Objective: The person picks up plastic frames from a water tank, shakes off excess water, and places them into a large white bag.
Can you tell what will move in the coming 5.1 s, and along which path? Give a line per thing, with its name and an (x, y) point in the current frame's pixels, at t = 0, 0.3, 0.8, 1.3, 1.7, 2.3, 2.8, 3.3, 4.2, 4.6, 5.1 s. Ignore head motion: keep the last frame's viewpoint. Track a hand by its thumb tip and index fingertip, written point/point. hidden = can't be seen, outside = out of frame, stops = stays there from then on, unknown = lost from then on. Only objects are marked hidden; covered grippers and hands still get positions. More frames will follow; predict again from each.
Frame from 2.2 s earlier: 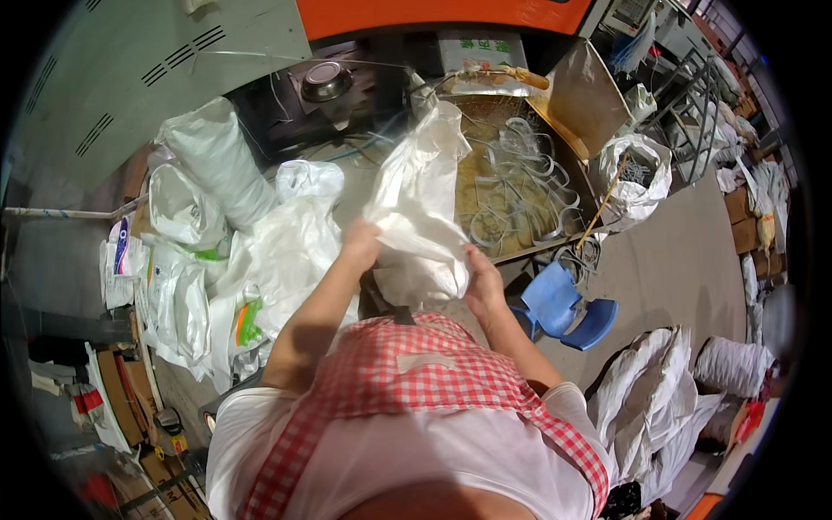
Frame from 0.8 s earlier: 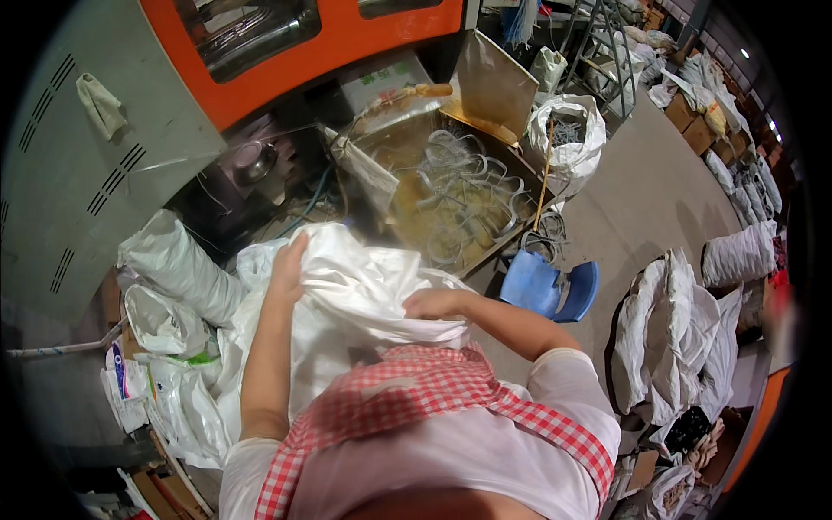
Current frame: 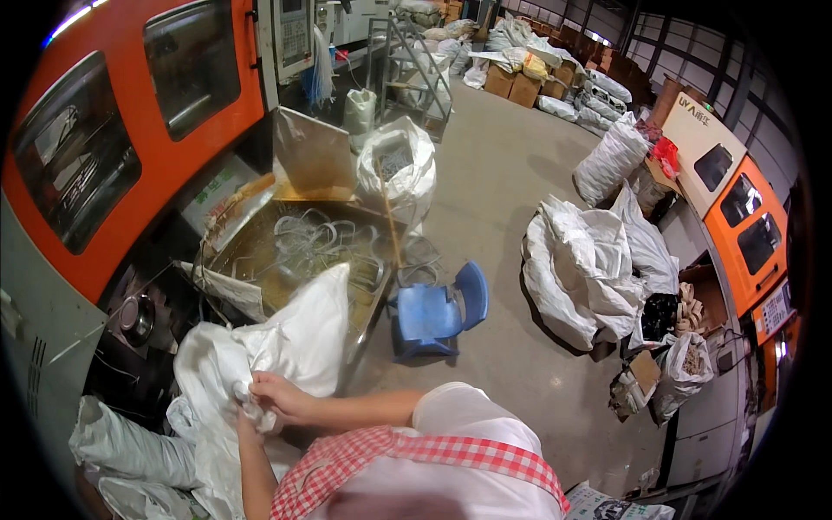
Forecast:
empty white woven sack: (266, 357) (267, 383) (242, 387) (302, 388) (257, 394) (226, 380) (243, 398) (271, 421) (245, 405) (252, 419) (301, 406)
left hand: (242, 403)/(254, 401) (214, 407)/(226, 403) (214, 393)/(221, 383) (251, 431)/(262, 429) (203, 395)/(184, 377) (190, 430)/(172, 427) (236, 384)/(221, 366) (201, 423)/(204, 406) (222, 446)/(185, 435) (187, 456)/(165, 434) (243, 462)/(246, 427)
right hand: (250, 387)/(250, 388) (262, 399)/(260, 402) (312, 358)/(305, 341) (316, 337)/(303, 331) (275, 398)/(271, 395) (260, 420)/(252, 424) (265, 426)/(238, 403) (302, 369)/(280, 333) (248, 384)/(229, 375) (305, 383)/(290, 355) (284, 377)/(287, 371)

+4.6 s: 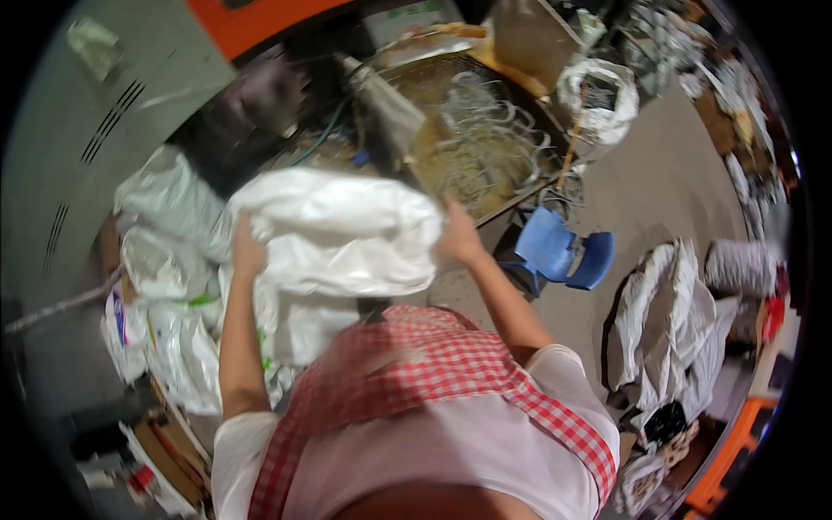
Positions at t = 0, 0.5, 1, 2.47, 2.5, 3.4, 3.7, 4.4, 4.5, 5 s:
empty white woven sack: (338, 234) (393, 250) (398, 244) (387, 209) stops
left hand: (257, 241)/(249, 210) (319, 276)/(349, 245) (350, 221)/(346, 182) (479, 250)/(475, 255) (483, 250)/(479, 255) (513, 273)/(512, 276) (517, 262)/(511, 259) (523, 215)/(519, 209) stops
right hand: (439, 238)/(442, 203) (419, 219)/(422, 215) (412, 255)/(411, 245) (544, 218)/(546, 227) (545, 220)/(546, 229) (560, 240)/(561, 247) (570, 194)/(573, 197) (584, 145)/(588, 136) (589, 144)/(595, 140) (578, 225)/(579, 226)

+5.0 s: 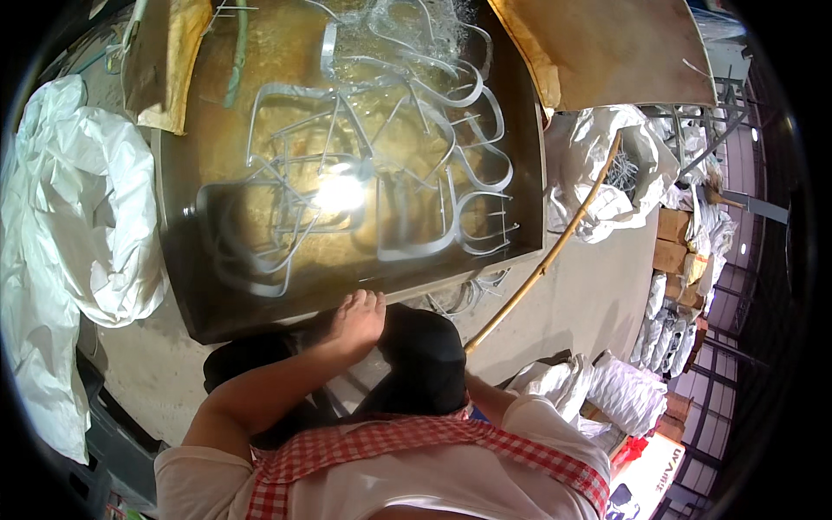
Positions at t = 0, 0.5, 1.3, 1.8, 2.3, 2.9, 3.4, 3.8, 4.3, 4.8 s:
long bamboo stick: (555, 251) (555, 251) (593, 321) (590, 298) (534, 282) (528, 174) (507, 237) (488, 246) (497, 181) (513, 197)
tangle of gray plastic frames: (370, 153) (370, 153) (370, 153) (370, 153) (370, 153) (368, 131) (333, 170) (329, 178) (337, 155) (340, 153)
left hand: (376, 314)/(377, 295) (370, 305)/(376, 289) (346, 290)/(349, 273) (344, 295)/(350, 269) (317, 312)/(316, 286) (346, 294)/(342, 276) (347, 311)/(344, 290) (347, 312)/(343, 295) (346, 305)/(337, 289) (345, 305)/(339, 294)
right hand: (475, 336)/(475, 335) (462, 337)/(462, 341) (576, 320)/(570, 333) (525, 382)/(527, 375) (538, 344)/(544, 327) (514, 193)/(517, 169) (535, 321)/(539, 295) (535, 329)/(538, 301) (511, 216)/(511, 189) (515, 199)/(507, 175)

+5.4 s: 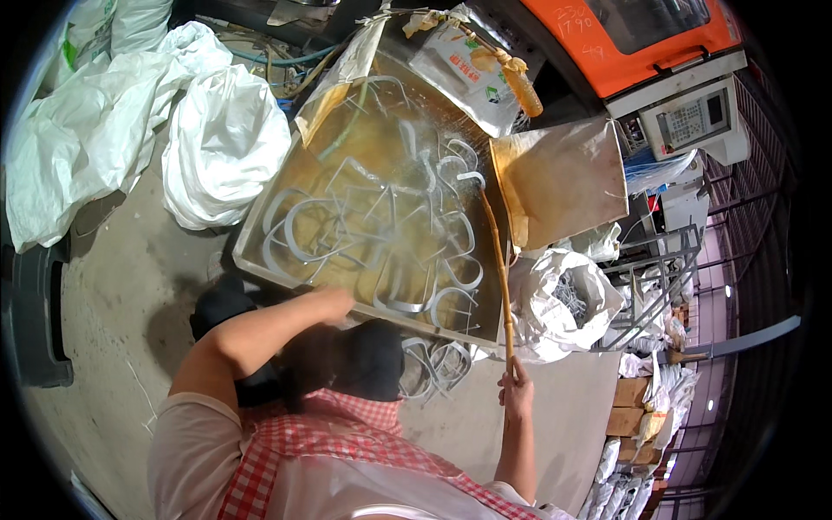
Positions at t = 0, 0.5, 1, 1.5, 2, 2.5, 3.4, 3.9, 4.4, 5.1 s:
long bamboo stick: (507, 318) (497, 287) (471, 197) (491, 210) (509, 282) (555, 303) (521, 252) (519, 297) (537, 307) (530, 304)
tangle of gray plastic frames: (383, 224) (381, 225) (377, 217) (377, 222) (386, 228) (383, 232) (382, 229) (370, 236) (368, 228) (368, 228)
right hand: (505, 375)/(513, 359) (500, 358)/(507, 339) (472, 210)/(469, 193) (494, 219)/(478, 199) (531, 306)/(515, 282) (603, 365)/(599, 339) (521, 261)/(519, 248) (544, 331)/(543, 308) (550, 340)/(553, 323) (539, 327)/(541, 310)

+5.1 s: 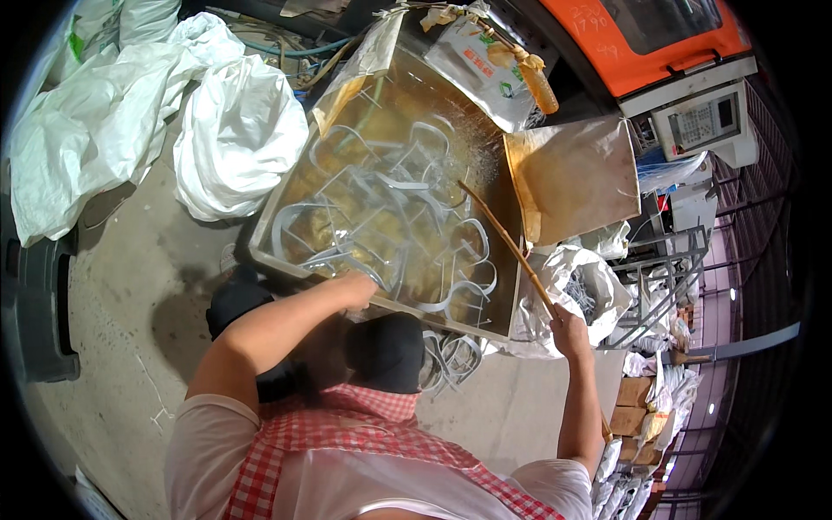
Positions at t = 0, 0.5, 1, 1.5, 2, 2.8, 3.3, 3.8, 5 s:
long bamboo stick: (546, 299) (525, 275) (545, 250) (529, 344) (515, 357) (501, 331) (501, 330) (503, 295) (501, 334)
right hand: (554, 322)/(556, 305) (525, 283)/(527, 274) (548, 279)/(552, 266) (533, 389)/(538, 373) (521, 409)/(524, 394) (503, 347)/(506, 331) (502, 358)/(507, 344) (501, 304)/(510, 294) (499, 347)/(503, 335)

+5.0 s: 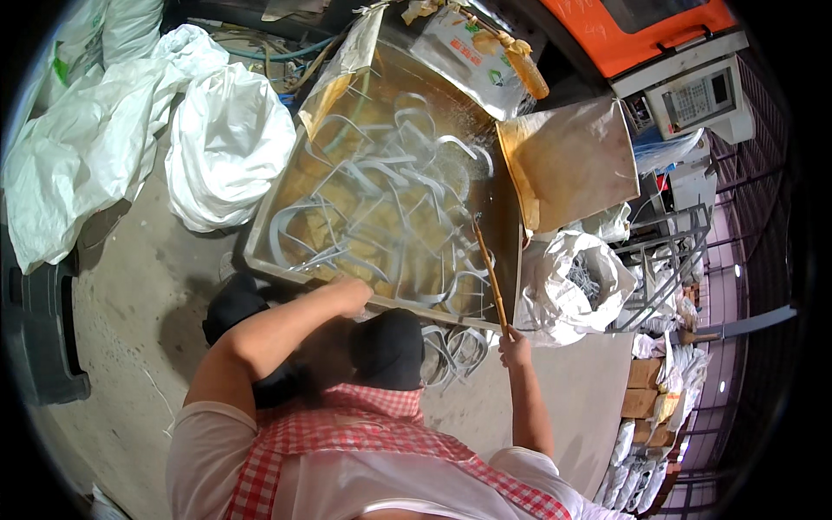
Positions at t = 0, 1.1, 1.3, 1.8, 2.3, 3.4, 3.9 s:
long bamboo stick: (503, 325) (495, 260) (511, 259) (467, 311) (486, 291) (499, 246) (475, 275)
right hand: (502, 339)/(506, 326) (485, 280)/(492, 268) (491, 306)/(502, 293) (479, 380)/(485, 363) (488, 325)/(494, 310) (501, 273)/(504, 260) (483, 301)/(485, 280)

